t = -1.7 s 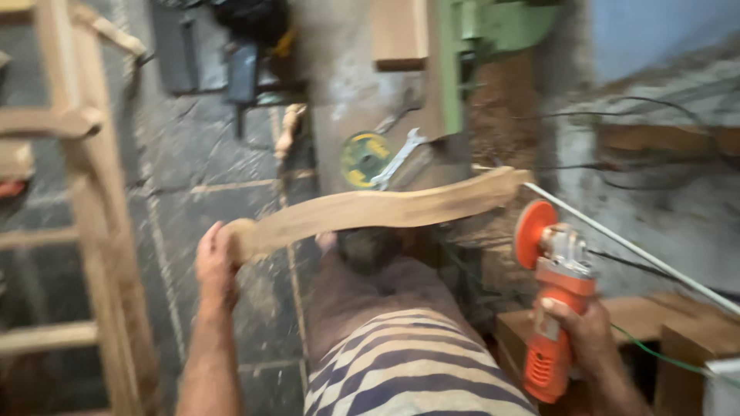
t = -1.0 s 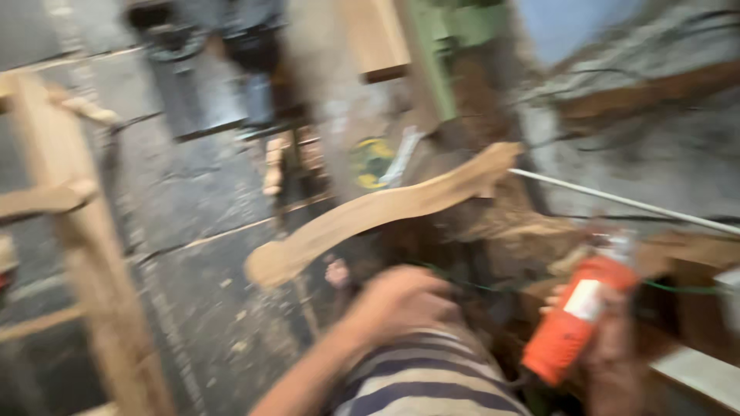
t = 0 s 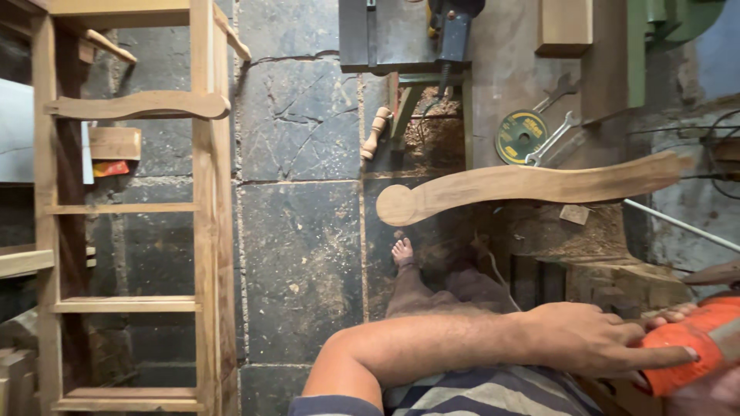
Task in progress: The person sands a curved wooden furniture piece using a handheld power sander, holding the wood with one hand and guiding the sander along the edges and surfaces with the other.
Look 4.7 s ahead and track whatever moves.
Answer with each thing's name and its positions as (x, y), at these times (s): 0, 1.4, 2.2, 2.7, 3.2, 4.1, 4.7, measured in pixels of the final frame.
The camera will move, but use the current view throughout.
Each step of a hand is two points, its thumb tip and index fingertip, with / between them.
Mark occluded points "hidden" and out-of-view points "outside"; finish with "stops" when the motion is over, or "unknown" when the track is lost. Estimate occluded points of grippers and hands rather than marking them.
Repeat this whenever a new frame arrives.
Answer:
curved wooden furniture piece: (532, 184) (534, 181) (530, 182) (529, 183) (503, 182) (533, 182) (526, 184)
orange handheld power sander: (700, 344) (522, 246) (584, 250) (457, 242) (539, 227) (533, 234) (584, 257)
left hand: (633, 379)/(685, 357) (383, 191)/(381, 181) (386, 192)/(391, 186) stops
right hand: (726, 330)/(681, 317) (508, 264)/(533, 237) (562, 263)/(592, 242) (453, 263)/(474, 232) (519, 238)/(550, 219) (515, 250)/(545, 226) (561, 269)/(590, 251)

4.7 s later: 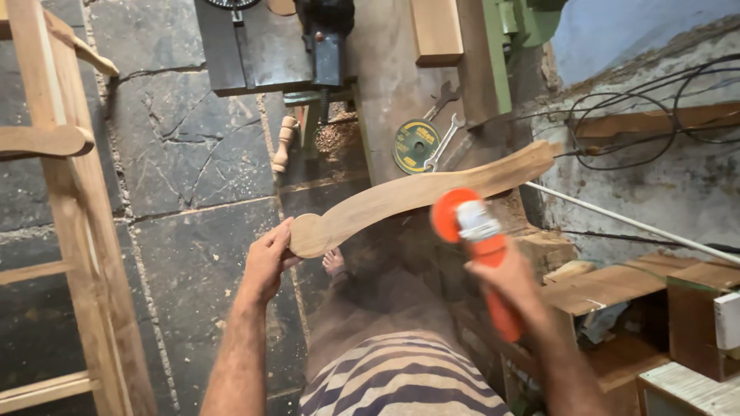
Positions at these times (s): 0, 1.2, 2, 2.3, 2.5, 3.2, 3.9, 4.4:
curved wooden furniture piece: (425, 191) (419, 187) (512, 166) (393, 100) (397, 208) (416, 183) (453, 196) (436, 168)
orange handheld power sander: (487, 250) (573, 223) (582, 271) (588, 266) (627, 264) (637, 247) (613, 240) (602, 244)
left hand: (285, 228)/(295, 219) (292, 219)/(277, 212) (491, 205)/(499, 147) (456, 148)/(420, 137) (368, 203)/(356, 199) (382, 200)/(387, 208) (398, 265)/(376, 240) (357, 229)/(343, 188)
right hand: (470, 265)/(491, 241) (559, 228)/(564, 216) (576, 274)/(573, 266) (583, 270)/(579, 259) (621, 268)/(620, 255) (633, 253)/(626, 239) (609, 246)/(600, 232) (596, 252)/(590, 241)

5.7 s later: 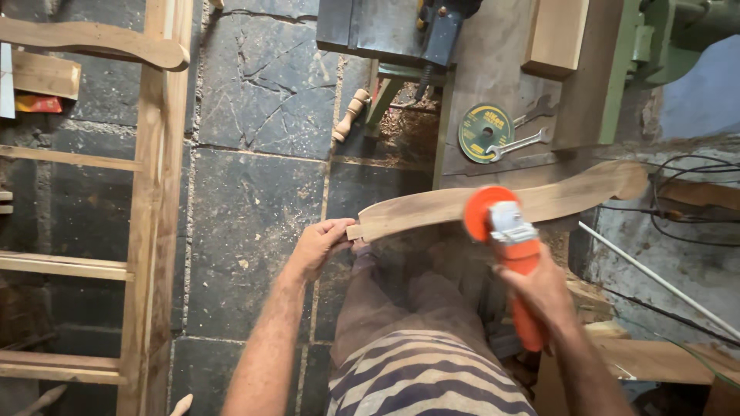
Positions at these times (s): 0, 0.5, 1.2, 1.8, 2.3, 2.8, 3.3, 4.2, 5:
curved wooden furniture piece: (509, 205) (502, 207) (513, 206) (512, 207) (511, 205) (510, 207) (511, 206) (465, 209) (469, 214)
orange handheld power sander: (518, 257) (417, 265) (513, 257) (511, 266) (430, 275) (575, 262) (502, 268) (528, 270) (607, 276)
left hand: (343, 224)/(354, 224) (310, 208)/(357, 224) (319, 211)/(359, 228) (318, 208)/(358, 225) (326, 206)/(359, 223) (363, 229)/(364, 224) (358, 227)/(361, 219) (398, 224)/(409, 170) (433, 236)/(457, 181)
right hand: (498, 270)/(524, 247) (409, 289)/(428, 252) (492, 273)/(516, 247) (490, 283)/(520, 254) (421, 301)/(438, 263) (554, 266)/(577, 254) (487, 285)/(514, 262) (516, 288)/(535, 261) (593, 294)/(617, 264)

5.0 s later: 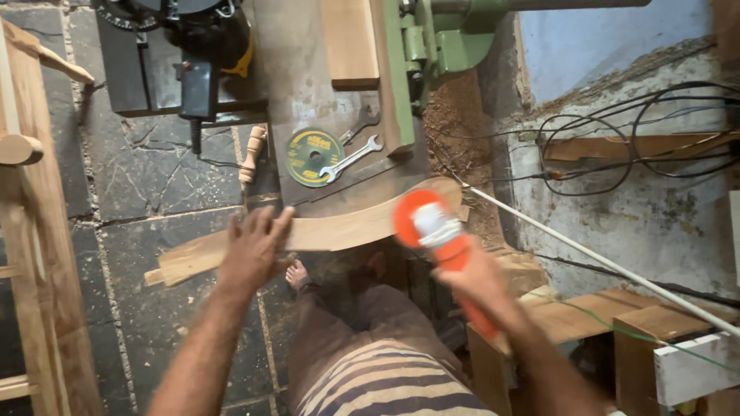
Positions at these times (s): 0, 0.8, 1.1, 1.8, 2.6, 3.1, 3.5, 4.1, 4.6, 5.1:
curved wooden furniture piece: (314, 233) (344, 237) (350, 236) (353, 232) (362, 230) (359, 234) (349, 233) (340, 236) (340, 241) (338, 243)
orange handheld power sander: (451, 252) (496, 242) (448, 245) (476, 235) (465, 269) (494, 251) (431, 251) (426, 249) (452, 261) (465, 259)
left hand: (287, 265)/(287, 208) (316, 260)/(309, 213) (322, 260)/(306, 214) (321, 258)/(306, 212) (323, 256)/(309, 211) (322, 258)/(307, 212) (318, 256)/(304, 209) stops
right hand: (439, 273)/(460, 237) (481, 259)/(503, 233) (441, 267)/(457, 236) (463, 252)/(484, 223) (456, 290)/(469, 255) (477, 262)/(501, 237) (415, 266)/(441, 245) (409, 262)/(437, 240) (433, 270)/(462, 252) (448, 267)/(469, 246)

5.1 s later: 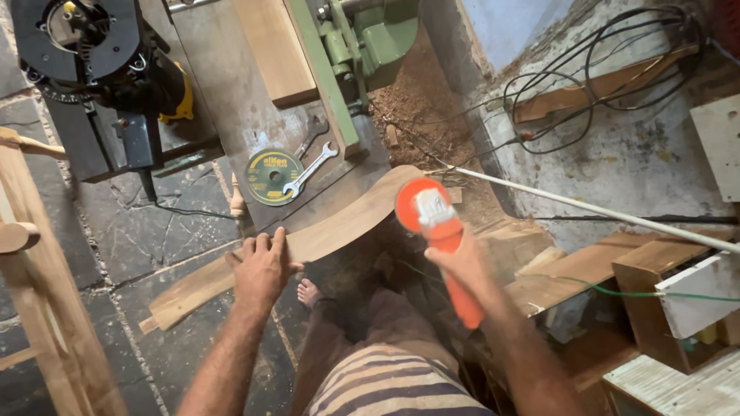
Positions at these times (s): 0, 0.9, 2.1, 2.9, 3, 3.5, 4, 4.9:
orange handheld power sander: (444, 238) (487, 283) outside outside (527, 411) (517, 384) (553, 341) (563, 322)
left hand: (303, 269)/(280, 228) (411, 328)/(421, 291) outside outside/(444, 377) outside/(449, 363) (350, 355)/(351, 336) (271, 319)/(264, 304) (281, 377)/(277, 364)
right hand: (428, 250)/(447, 225) (481, 276)/(480, 263) outside/(546, 396) (472, 365)/(463, 350) (473, 360)/(465, 346) (481, 357)/(479, 347) (530, 330)/(521, 333) (542, 293)/(536, 295)

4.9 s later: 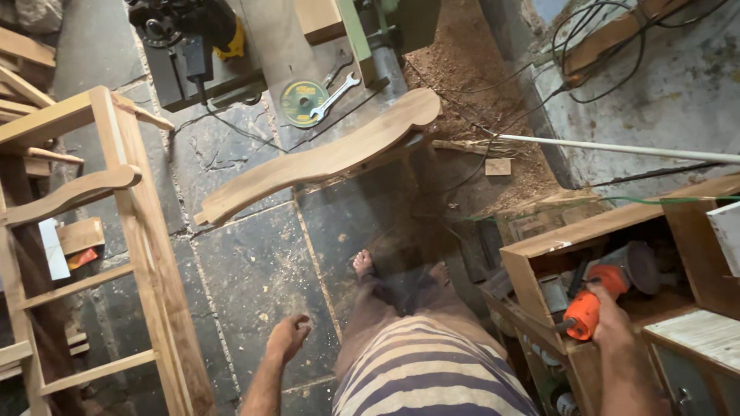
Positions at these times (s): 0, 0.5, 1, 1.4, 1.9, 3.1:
curved wooden furniture piece: (321, 162) (321, 162) (321, 162) (321, 162) (321, 162) (280, 147)
orange handheld power sander: (604, 287) (606, 300) (597, 294) (600, 300) (585, 294) (478, 225)
left hand: (309, 326)/(307, 315) (306, 318)/(305, 308) (324, 310)/(321, 302) (321, 320)/(318, 311) (320, 325)/(318, 319) (220, 209)/(220, 194)
right hand: (585, 266)/(579, 271) (590, 278)/(581, 289) (573, 285)/(565, 293) (578, 286)/(570, 294) (565, 294)/(574, 308) (324, 170)/(355, 155)

